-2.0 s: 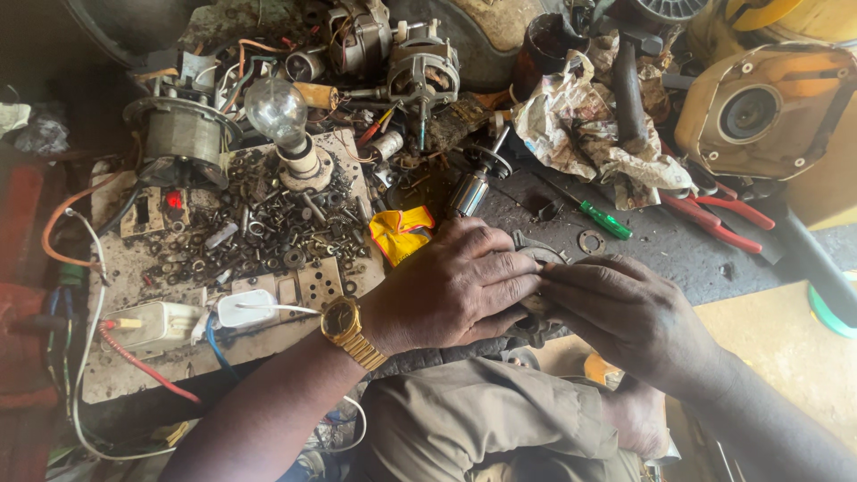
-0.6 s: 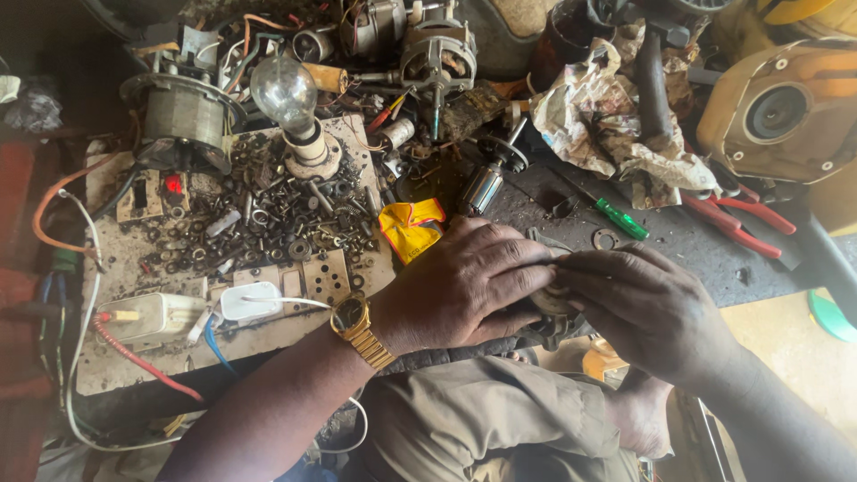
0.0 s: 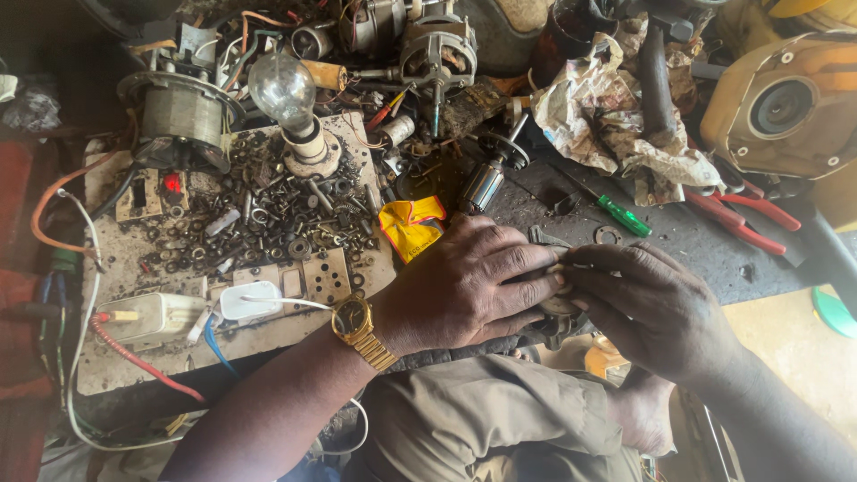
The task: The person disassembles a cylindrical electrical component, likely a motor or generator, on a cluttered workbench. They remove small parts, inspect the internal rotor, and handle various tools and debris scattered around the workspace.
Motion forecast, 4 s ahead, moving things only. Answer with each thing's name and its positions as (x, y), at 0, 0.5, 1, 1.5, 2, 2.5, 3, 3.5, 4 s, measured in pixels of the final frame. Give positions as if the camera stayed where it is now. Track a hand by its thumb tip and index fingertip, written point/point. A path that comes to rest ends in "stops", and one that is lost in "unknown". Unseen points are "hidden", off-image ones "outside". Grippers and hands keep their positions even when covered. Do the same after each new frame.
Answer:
left hand: (537, 323)/(559, 281) (534, 324)/(558, 282) (531, 320)/(554, 286) (528, 319)/(552, 285) (530, 306)/(552, 285) (529, 311)/(549, 289) (537, 323)/(551, 289) stops
right hand: (580, 302)/(569, 281) (586, 311)/(576, 292) (578, 318)/(571, 293) (576, 318)/(570, 289) (580, 318)/(567, 287) (580, 318)/(569, 293) (574, 325)/(565, 289) stops

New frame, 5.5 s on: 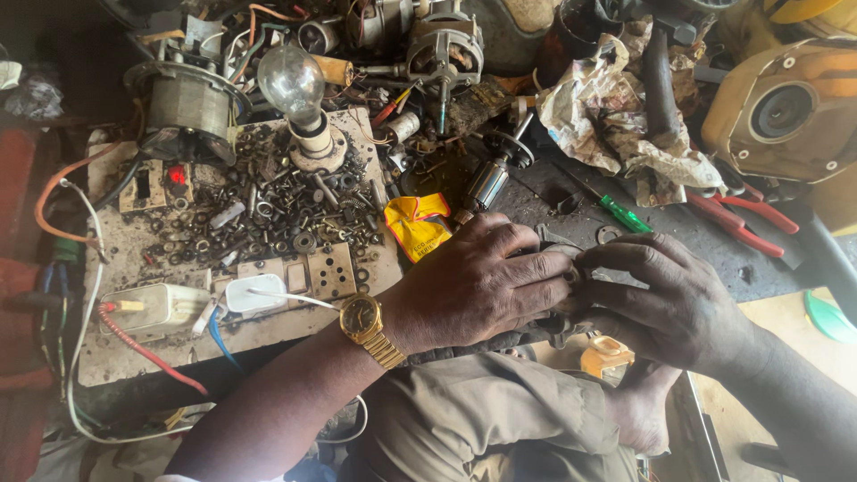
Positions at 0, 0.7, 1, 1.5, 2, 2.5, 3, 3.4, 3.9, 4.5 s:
round grey metal motor housing: (560, 283) (565, 285) (586, 298) (573, 348) (583, 290) (558, 272) (554, 263) (546, 265) (586, 323) (558, 308)
left hand: (542, 316)/(564, 288) (542, 316)/(568, 278) (565, 318)/(582, 283) (540, 355)/(570, 319) (548, 299)/(591, 263) (528, 288)/(556, 248) (529, 280)/(553, 239) (522, 277)/(544, 245) (556, 358)/(573, 329) (545, 333)/(558, 311)
right hand: (587, 320)/(574, 291) (678, 352)/(702, 306) (671, 471)/(693, 451) outside outside outside/(601, 465) outside/(571, 468) (580, 479)/(570, 448) (614, 372)/(622, 305) (586, 337)/(579, 293)

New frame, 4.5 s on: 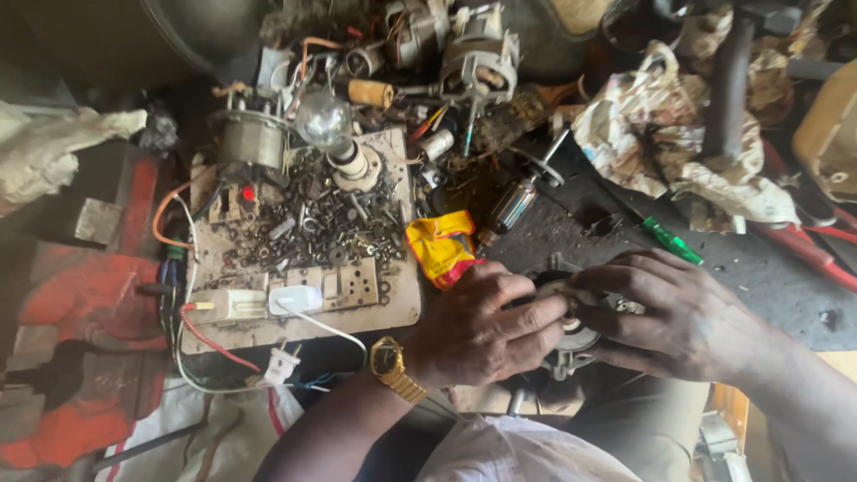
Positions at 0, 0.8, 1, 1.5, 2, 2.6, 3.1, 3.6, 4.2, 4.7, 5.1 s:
round grey metal motor housing: (564, 325) (561, 321) (559, 321) (561, 314) (564, 320) (561, 324) (555, 316) stops
toothed metal retaining washer: (625, 307) (625, 307) (625, 307) (625, 307) (625, 307) (638, 326) (653, 320) (587, 316) (559, 310) (574, 315) (563, 311)
left hand: (548, 349)/(559, 329) (538, 345)/(558, 332) (531, 347)/(553, 332) (538, 336)/(550, 317) (544, 359)/(545, 320) (540, 386)/(502, 319) (534, 382)/(498, 319) stops
right hand: (596, 358)/(586, 314) (589, 353)/(585, 315) (588, 360)/(571, 322) (658, 335)/(667, 273) (677, 342)/(680, 314) (640, 337)/(653, 313) (671, 332)/(680, 319) (625, 333)/(618, 313) (597, 332)/(580, 307) (607, 343)/(594, 316) (588, 339)/(582, 313)

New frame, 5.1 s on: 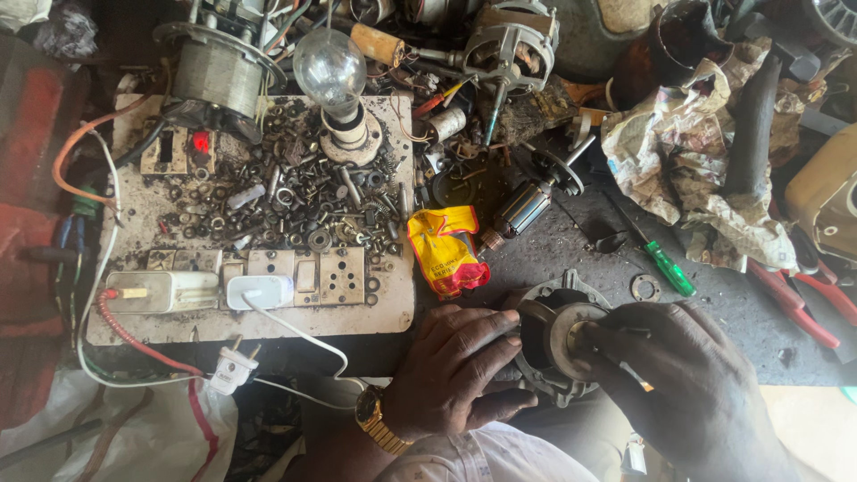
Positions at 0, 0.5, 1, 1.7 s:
left hand: (530, 406)/(512, 343) (555, 412)/(549, 345) (567, 408)/(566, 332) (565, 411)/(545, 311)
right hand: (596, 369)/(594, 342) (581, 357)/(585, 335) (622, 343)/(635, 309) (646, 304)/(652, 275)

